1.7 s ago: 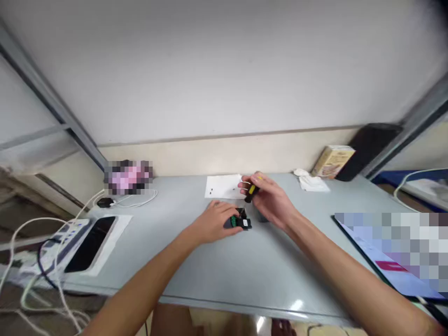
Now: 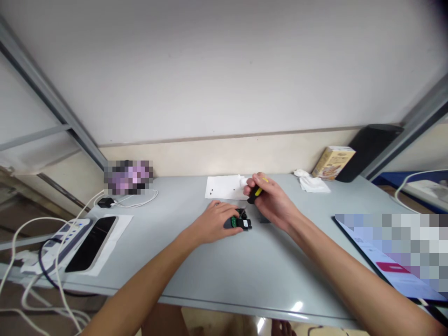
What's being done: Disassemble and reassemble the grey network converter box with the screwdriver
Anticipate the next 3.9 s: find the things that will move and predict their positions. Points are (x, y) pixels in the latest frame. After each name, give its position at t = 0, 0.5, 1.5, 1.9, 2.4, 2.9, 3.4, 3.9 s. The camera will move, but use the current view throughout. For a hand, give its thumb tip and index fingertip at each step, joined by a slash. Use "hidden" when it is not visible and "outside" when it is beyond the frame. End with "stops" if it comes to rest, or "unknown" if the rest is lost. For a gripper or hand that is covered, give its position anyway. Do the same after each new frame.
right hand: (253, 175)/(261, 186) (258, 173)/(254, 177) (252, 174)/(252, 179) (249, 175)/(255, 184) (257, 171)/(252, 174) (250, 175)/(256, 183) (254, 173)/(250, 176) (257, 170)/(252, 175)

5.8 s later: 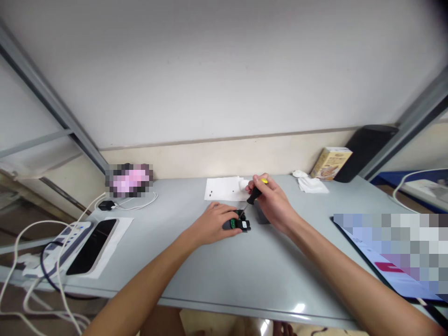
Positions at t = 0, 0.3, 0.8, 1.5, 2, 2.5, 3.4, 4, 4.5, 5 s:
black and yellow screwdriver: (254, 195) (255, 198) (263, 201) (261, 203) (255, 199) (253, 198) (254, 205) (256, 206) stops
left hand: (241, 232)/(240, 224) (241, 231)/(239, 224) (240, 231)/(239, 223) (242, 231)/(242, 223) (241, 231)/(241, 222) (237, 216)/(241, 208) (223, 201)/(226, 201) (223, 200)/(224, 203) (224, 201)/(223, 206) (225, 203)/(225, 208)
right hand: (254, 175)/(257, 185) (253, 180)/(254, 191) (275, 187)/(270, 196) (265, 197)/(263, 201) (259, 196)/(256, 197) (251, 198)/(250, 195) (262, 200)/(257, 202) (264, 201)/(259, 203) stops

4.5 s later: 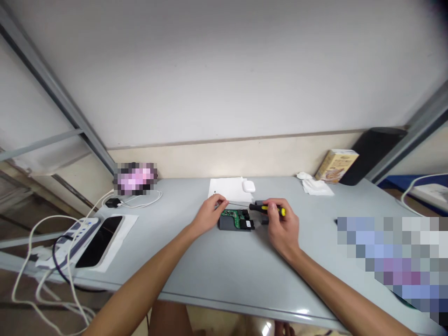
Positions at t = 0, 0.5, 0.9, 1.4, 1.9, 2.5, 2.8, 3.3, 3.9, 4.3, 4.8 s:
black and yellow screwdriver: (260, 207) (260, 209) (262, 210) (262, 209) (262, 203) (258, 189) (260, 190) (254, 193) (249, 196) (247, 196) (239, 195)
left hand: (228, 201)/(227, 206) (228, 203)/(228, 208) (229, 204)/(228, 208) (229, 204)/(229, 207) (228, 202)/(229, 203) (221, 195)/(224, 188) (214, 208)/(216, 212) (213, 225)/(213, 208) (213, 207)/(207, 219) (224, 207)/(226, 214) (224, 208)/(225, 216)
right hand: (268, 202)/(263, 205) (270, 203)/(265, 206) (272, 202)/(265, 206) (272, 205)/(266, 207) (271, 198)/(270, 198) (267, 183)/(264, 181) (269, 182)/(266, 181) (263, 184)/(260, 184) (253, 188)/(253, 187) (251, 189)/(251, 189) (240, 191)/(238, 187)

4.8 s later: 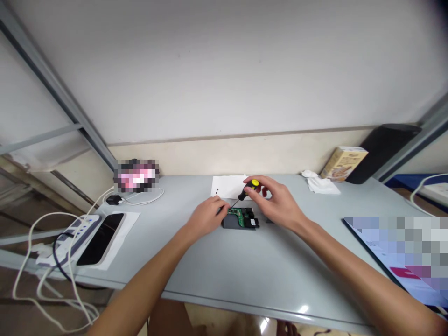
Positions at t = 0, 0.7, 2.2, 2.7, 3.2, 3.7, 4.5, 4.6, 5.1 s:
black and yellow screwdriver: (244, 193) (245, 194) (243, 185) (245, 184) (244, 189) (243, 186) (240, 189) (240, 187) (292, 174)
right hand: (245, 188)/(243, 185) (247, 190)/(245, 186) (235, 173)/(234, 171) (254, 162)/(237, 168) (242, 169)/(247, 179) (246, 165)/(243, 175) (237, 172)/(239, 179) (240, 169)/(241, 178) (297, 145)/(287, 159)

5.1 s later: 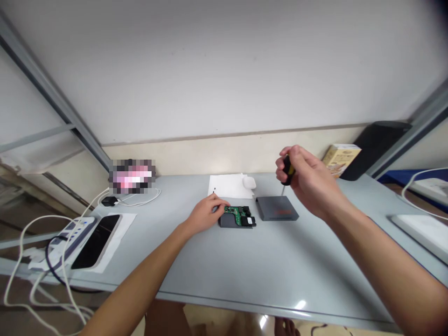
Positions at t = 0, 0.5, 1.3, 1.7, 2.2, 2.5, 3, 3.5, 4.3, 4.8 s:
black and yellow screwdriver: (288, 172) (284, 204) (261, 215) (251, 215) (274, 175) (245, 188) (242, 192) (241, 193) (245, 192) (245, 194)
converter base with green circuit board: (237, 217) (237, 216) (228, 214) (223, 214) (234, 215) (233, 207) stops
grey metal converter cover: (277, 208) (274, 208) (246, 215) (237, 214) (240, 210) (233, 199) stops
left hand: (224, 205)/(231, 208) (224, 204)/(230, 208) (230, 228)/(234, 203) (232, 232)/(232, 196) (228, 208)/(229, 205) (218, 191)/(219, 207) (211, 191)/(214, 187) (213, 195)/(215, 188) (212, 194)/(215, 189) (212, 194)/(214, 193)
right hand: (293, 142)/(283, 157) (281, 223)/(263, 200) (254, 229)/(244, 213) (241, 227)/(234, 213) (291, 155)/(272, 171) (249, 185)/(243, 187) (245, 192)/(239, 190) (245, 194)/(238, 191) (252, 188)/(243, 190) (252, 188)/(243, 192)

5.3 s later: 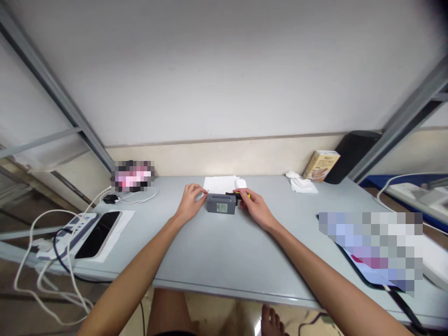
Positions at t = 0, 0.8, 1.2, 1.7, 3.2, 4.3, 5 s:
right hand: (240, 189)/(233, 192) (242, 188)/(236, 195) (242, 188)/(236, 196) (242, 188)/(237, 196) (245, 188)/(239, 195) (245, 188)/(239, 196) (245, 186)/(241, 188)

